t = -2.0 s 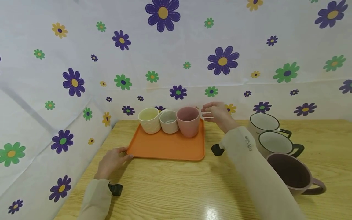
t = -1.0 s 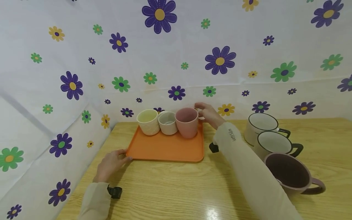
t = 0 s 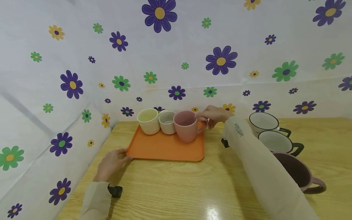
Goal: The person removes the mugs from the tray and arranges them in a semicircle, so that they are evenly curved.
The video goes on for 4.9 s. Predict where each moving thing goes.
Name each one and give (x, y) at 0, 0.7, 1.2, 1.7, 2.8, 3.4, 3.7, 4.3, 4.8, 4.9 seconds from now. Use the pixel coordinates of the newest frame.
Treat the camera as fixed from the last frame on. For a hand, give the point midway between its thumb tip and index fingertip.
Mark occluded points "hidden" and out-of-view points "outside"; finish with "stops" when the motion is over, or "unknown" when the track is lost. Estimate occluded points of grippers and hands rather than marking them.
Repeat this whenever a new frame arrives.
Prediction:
pink mug: (186, 126) (195, 110) (206, 105) (222, 102) (236, 108) (236, 116) (235, 120) (235, 123) stops
right hand: (200, 120) (210, 107) (221, 100) (237, 98) (246, 102) (246, 108) (243, 109) stops

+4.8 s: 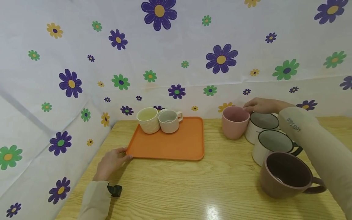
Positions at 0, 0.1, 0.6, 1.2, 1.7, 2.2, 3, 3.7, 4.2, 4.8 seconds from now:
left hand: (132, 151) (132, 151) (132, 151) (132, 151) (133, 150) (132, 137) (142, 124) (160, 121) (167, 123) (167, 128)
right hand: (242, 111) (242, 111) (247, 111) (259, 111) (263, 112) (261, 104) (219, 98) (197, 111) (193, 118) (186, 116)

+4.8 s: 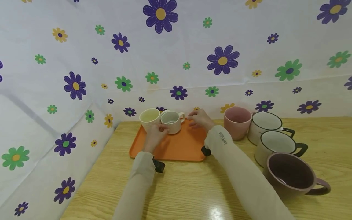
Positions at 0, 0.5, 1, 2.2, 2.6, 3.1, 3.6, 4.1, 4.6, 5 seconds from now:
small light grey mug: (171, 122) (171, 122) (171, 121) (178, 123) (178, 124) (177, 124) (176, 121) (187, 113) (203, 114) (210, 117)
left hand: (170, 129) (169, 129) (169, 128) (173, 128) (181, 131) (184, 132) (176, 130) (185, 122) (199, 123) (206, 125)
right hand: (188, 117) (186, 117) (186, 117) (189, 121) (198, 103) (204, 107) (211, 102) (227, 95) (245, 94) (252, 97)

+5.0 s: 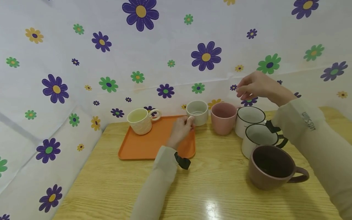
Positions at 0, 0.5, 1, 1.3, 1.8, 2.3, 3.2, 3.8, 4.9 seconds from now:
small light grey mug: (197, 112) (200, 116) (200, 116) (200, 117) (200, 117) (205, 119) stops
left hand: (194, 121) (198, 124) (198, 125) (197, 125) (198, 126) (203, 127) (192, 122) (159, 121) (129, 150)
right hand: (235, 92) (240, 91) (239, 91) (238, 93) (240, 94) (241, 94) (238, 97) (210, 98) (175, 112)

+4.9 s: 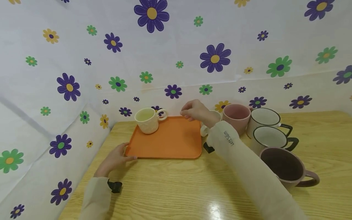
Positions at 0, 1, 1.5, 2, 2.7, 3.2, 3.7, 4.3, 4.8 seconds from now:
pale yellow mug: (147, 120) (147, 120) (146, 121) (150, 117) (148, 113) (154, 113) (161, 119) (177, 127) (190, 137)
right hand: (182, 113) (164, 118) (165, 114) (162, 124) (163, 121) (171, 123) (181, 132) (198, 144) (213, 155)

